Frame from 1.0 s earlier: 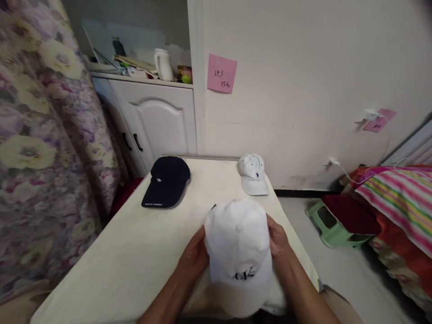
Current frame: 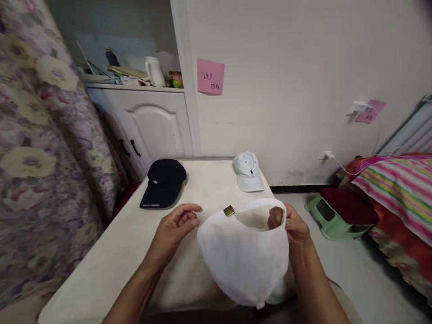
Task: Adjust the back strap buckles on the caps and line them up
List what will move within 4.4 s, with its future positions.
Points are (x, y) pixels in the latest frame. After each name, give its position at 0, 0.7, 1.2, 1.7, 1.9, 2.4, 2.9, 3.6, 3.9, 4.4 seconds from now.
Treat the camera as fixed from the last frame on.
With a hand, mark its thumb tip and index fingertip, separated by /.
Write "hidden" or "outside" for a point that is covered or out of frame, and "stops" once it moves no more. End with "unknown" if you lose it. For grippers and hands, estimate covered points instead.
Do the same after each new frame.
white CK logo cap: (244, 256) (245, 259) (245, 268) (244, 272) (231, 264) (221, 269) stops
left hand: (201, 221)/(200, 209) (199, 223)/(203, 216) (214, 240)/(215, 243) (220, 249)/(214, 259) (219, 242)/(215, 252) (206, 240)/(204, 246) (200, 245)/(206, 241) (206, 243)/(209, 248) stops

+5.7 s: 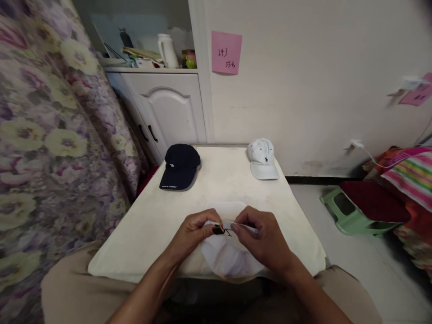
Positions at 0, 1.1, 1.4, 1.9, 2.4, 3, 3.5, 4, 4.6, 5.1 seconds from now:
left hand: (218, 226)/(220, 232) (220, 225)/(220, 232) (221, 225)/(220, 231) (221, 225)/(218, 230) (223, 227)/(221, 233) (226, 226)/(223, 231) (227, 226)/(222, 233) (231, 226)/(225, 234) (229, 224)/(225, 232) (229, 228)/(223, 235)

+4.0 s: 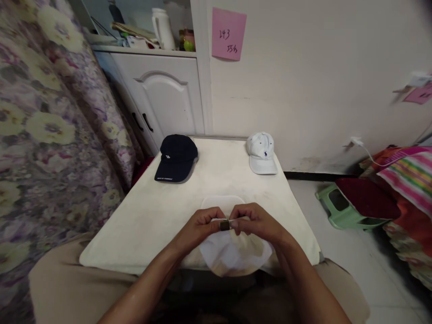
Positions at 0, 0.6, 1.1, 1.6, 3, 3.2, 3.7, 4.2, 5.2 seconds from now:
left hand: (228, 221)/(222, 229) (226, 220)/(221, 227) (226, 223)/(219, 229) (225, 226)/(217, 232) (226, 233)/(215, 236) (225, 233)/(215, 236) (224, 225)/(214, 241) (231, 236)/(220, 241) (221, 235)/(215, 238)
right hand: (230, 225)/(233, 229) (233, 223)/(235, 225) (232, 226)/(234, 230) (231, 230)/(236, 236) (234, 233)/(239, 239) (231, 234)/(238, 238) (226, 237)/(229, 236) (225, 235)/(230, 235) (245, 234)/(247, 233)

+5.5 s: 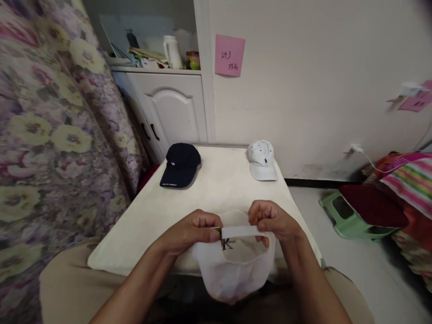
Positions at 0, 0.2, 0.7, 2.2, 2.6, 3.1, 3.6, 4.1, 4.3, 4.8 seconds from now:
white CK logo cap: (234, 261) (235, 273) (249, 261) (235, 237) (237, 235) (236, 236) (236, 237) (237, 240) (234, 239) (218, 223)
left hand: (220, 236)/(220, 241) (216, 228)/(218, 233) (219, 210)/(222, 208) (213, 195)/(226, 194) (217, 202)/(224, 196) (217, 201)/(225, 197) (212, 202)/(226, 201) (216, 202)/(234, 202) (215, 200)/(233, 201) (197, 197)/(215, 189)
right hand: (258, 229)/(251, 223) (274, 235)/(260, 226) (277, 205)/(263, 207) (253, 200)/(249, 190) unknown

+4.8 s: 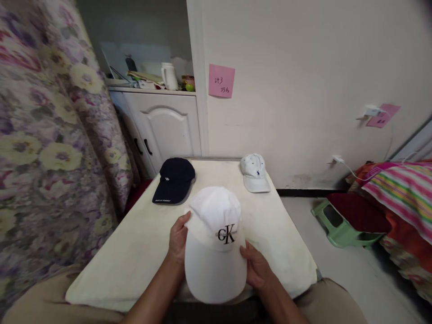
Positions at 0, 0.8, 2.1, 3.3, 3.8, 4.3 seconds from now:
white CK logo cap: (215, 239) (219, 237) (213, 225) (222, 171) stops
left hand: (194, 213)/(212, 204) (202, 222)/(209, 217) (187, 220)/(197, 215) (196, 224)/(197, 224) stops
right hand: (239, 250)/(230, 237) (241, 247)/(233, 233) (225, 256)/(228, 234) (226, 183)/(224, 184) (225, 185)/(223, 187) (224, 187)/(222, 189)

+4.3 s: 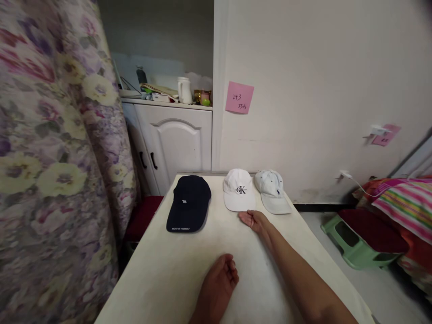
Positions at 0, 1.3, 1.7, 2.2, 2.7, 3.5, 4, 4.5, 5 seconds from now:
navy baseball cap: (189, 202) (189, 202) (189, 202) (189, 202) (190, 201) (190, 182) (254, 233) (256, 261) (257, 270)
left hand: (227, 259)/(229, 259) (191, 249)/(187, 237) (191, 247)/(186, 236) (189, 248)/(185, 235) (181, 234)/(182, 228) (188, 203)/(186, 193) (253, 268)/(247, 252) (234, 256)/(235, 250) (242, 269)/(236, 253)
right hand: (245, 207)/(242, 208) (256, 257)/(256, 262) (256, 258)/(256, 262) (255, 257)/(256, 262) (255, 257)/(256, 262) (256, 257)/(256, 260) (288, 240)/(275, 229) (289, 257)/(275, 240) (296, 252)/(288, 245)

